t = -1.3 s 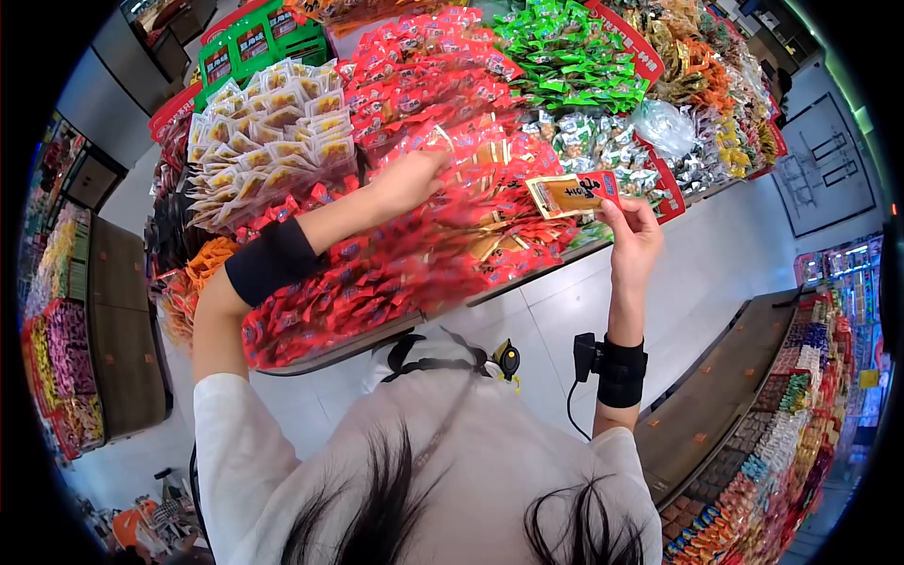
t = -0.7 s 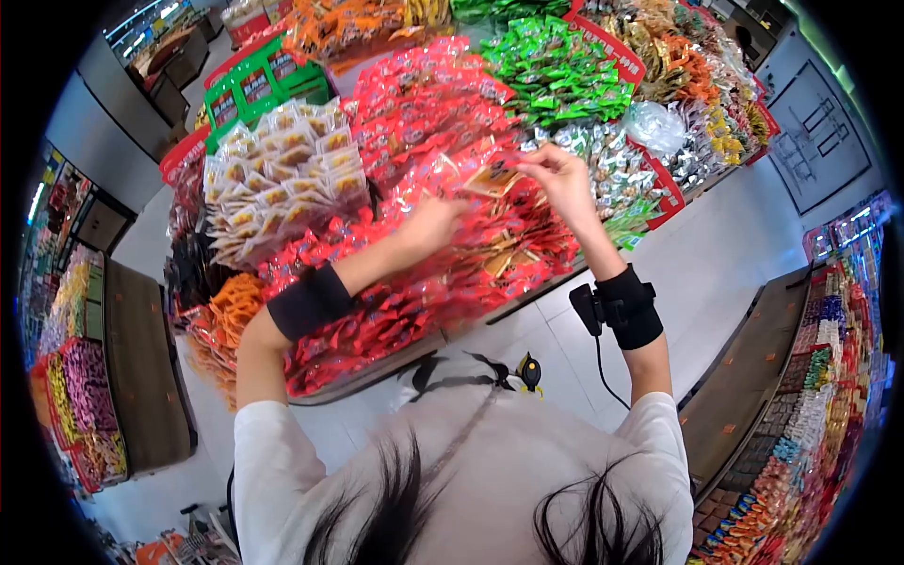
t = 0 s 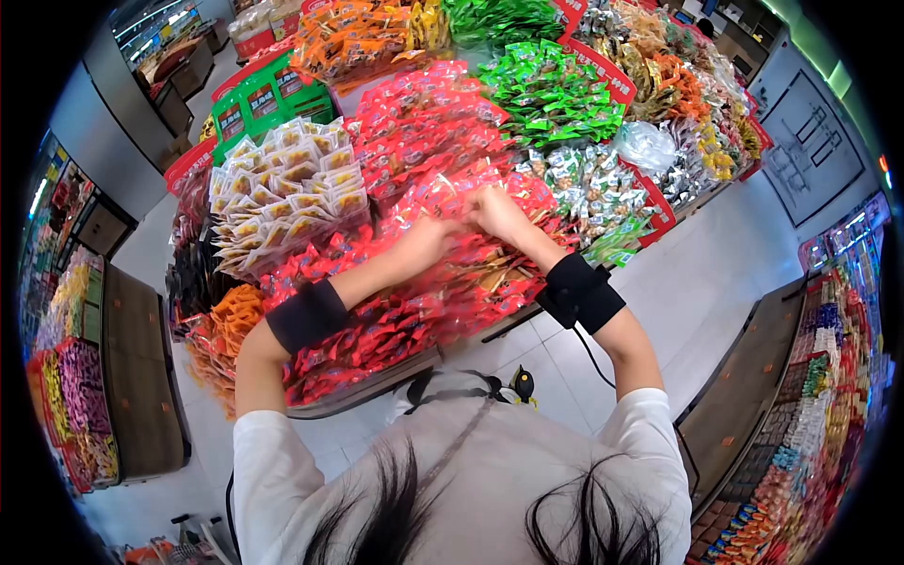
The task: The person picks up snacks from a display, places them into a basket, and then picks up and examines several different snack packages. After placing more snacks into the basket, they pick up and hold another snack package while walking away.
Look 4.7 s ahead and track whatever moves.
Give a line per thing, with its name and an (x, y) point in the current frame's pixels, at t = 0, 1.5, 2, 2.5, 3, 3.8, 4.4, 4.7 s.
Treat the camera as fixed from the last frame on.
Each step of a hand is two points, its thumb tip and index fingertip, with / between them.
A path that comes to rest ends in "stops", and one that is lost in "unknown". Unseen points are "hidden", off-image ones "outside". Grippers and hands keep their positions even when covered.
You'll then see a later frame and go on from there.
left hand: (451, 240)/(460, 230) (432, 236)/(436, 229) (440, 239)/(435, 224) (473, 266)/(462, 235) (474, 297)/(465, 264) (406, 339)/(393, 302) (252, 450)/(231, 422) (230, 463)/(211, 436)
right hand: (471, 215)/(471, 216) (552, 175)/(552, 168) (583, 256)/(582, 244) (598, 289)/(585, 278) (588, 298)/(570, 289) (548, 322)/(535, 308) (353, 425)/(345, 403) (306, 447)/(301, 423)

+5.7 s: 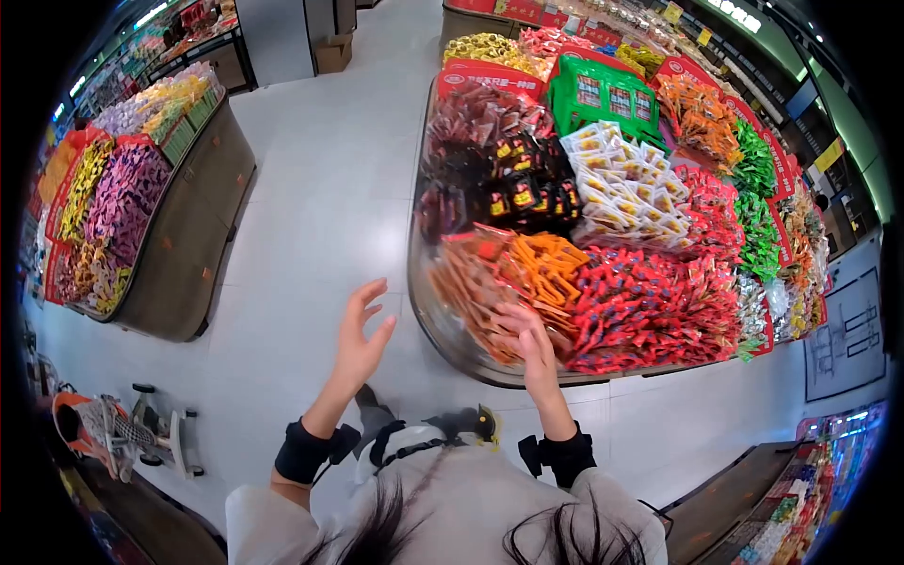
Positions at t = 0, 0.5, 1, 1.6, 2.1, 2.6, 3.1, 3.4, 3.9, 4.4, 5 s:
left hand: (391, 321)/(383, 285) (239, 266)/(236, 243) (246, 179)/(247, 160) (269, 101)/(272, 92) (280, 65)/(283, 59) (317, 39)/(320, 35) (368, 14)/(372, 11) (388, 8)/(393, 6) outside outside (513, 2)/(518, 3)
right hand: (525, 330)/(508, 310) (332, 241)/(331, 233) (318, 153)/(321, 152) (328, 93)/(330, 97) (327, 58)/(329, 61) (354, 33)/(355, 36) (399, 13)/(400, 15) (419, 11)/(421, 13) (442, 2)/(443, 5) (483, 4)/(485, 6) (527, 9)/(530, 11)

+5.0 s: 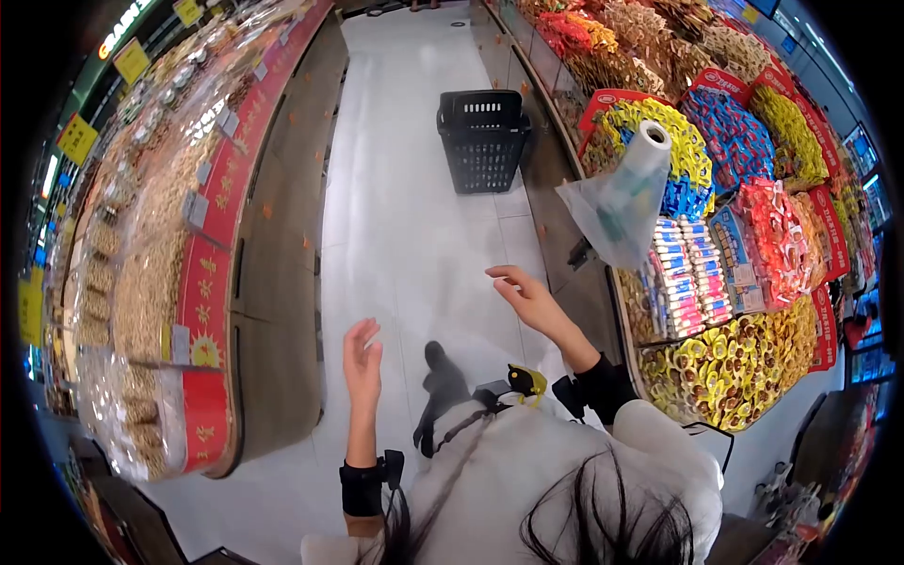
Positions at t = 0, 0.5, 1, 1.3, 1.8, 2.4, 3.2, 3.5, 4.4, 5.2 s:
black plastic shopping basket: (483, 141) (483, 141) (483, 141) (483, 141) (480, 118) (479, 116) (486, 103) (485, 97) (491, 83) (491, 83)
left hand: (376, 344)/(366, 322) (357, 180)/(359, 166) (403, 104)/(404, 95) (419, 84)/(420, 76) (434, 74)/(436, 68) (475, 96)/(481, 93) (487, 96)/(492, 92) (487, 96)/(493, 92) outside outside
right hand: (497, 285)/(490, 274) (457, 165)/(460, 161) (486, 94)/(489, 93) (494, 76)/(499, 77) (496, 85)/(501, 75) (497, 95)/(497, 90) (512, 97)/(511, 94) (511, 95)/(511, 90) outside outside

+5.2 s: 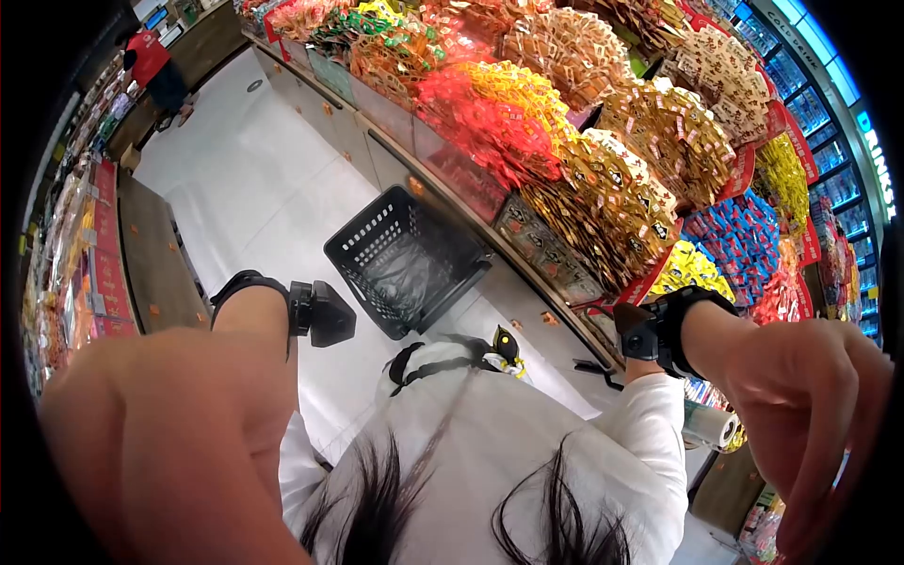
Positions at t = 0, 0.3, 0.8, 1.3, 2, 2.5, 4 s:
left hand: (262, 532)/(359, 398) (222, 448)/(305, 392) (383, 389)/(383, 385) (389, 412)/(394, 406) (401, 393)/(403, 385) (416, 381)/(419, 377) (389, 392)/(391, 390)

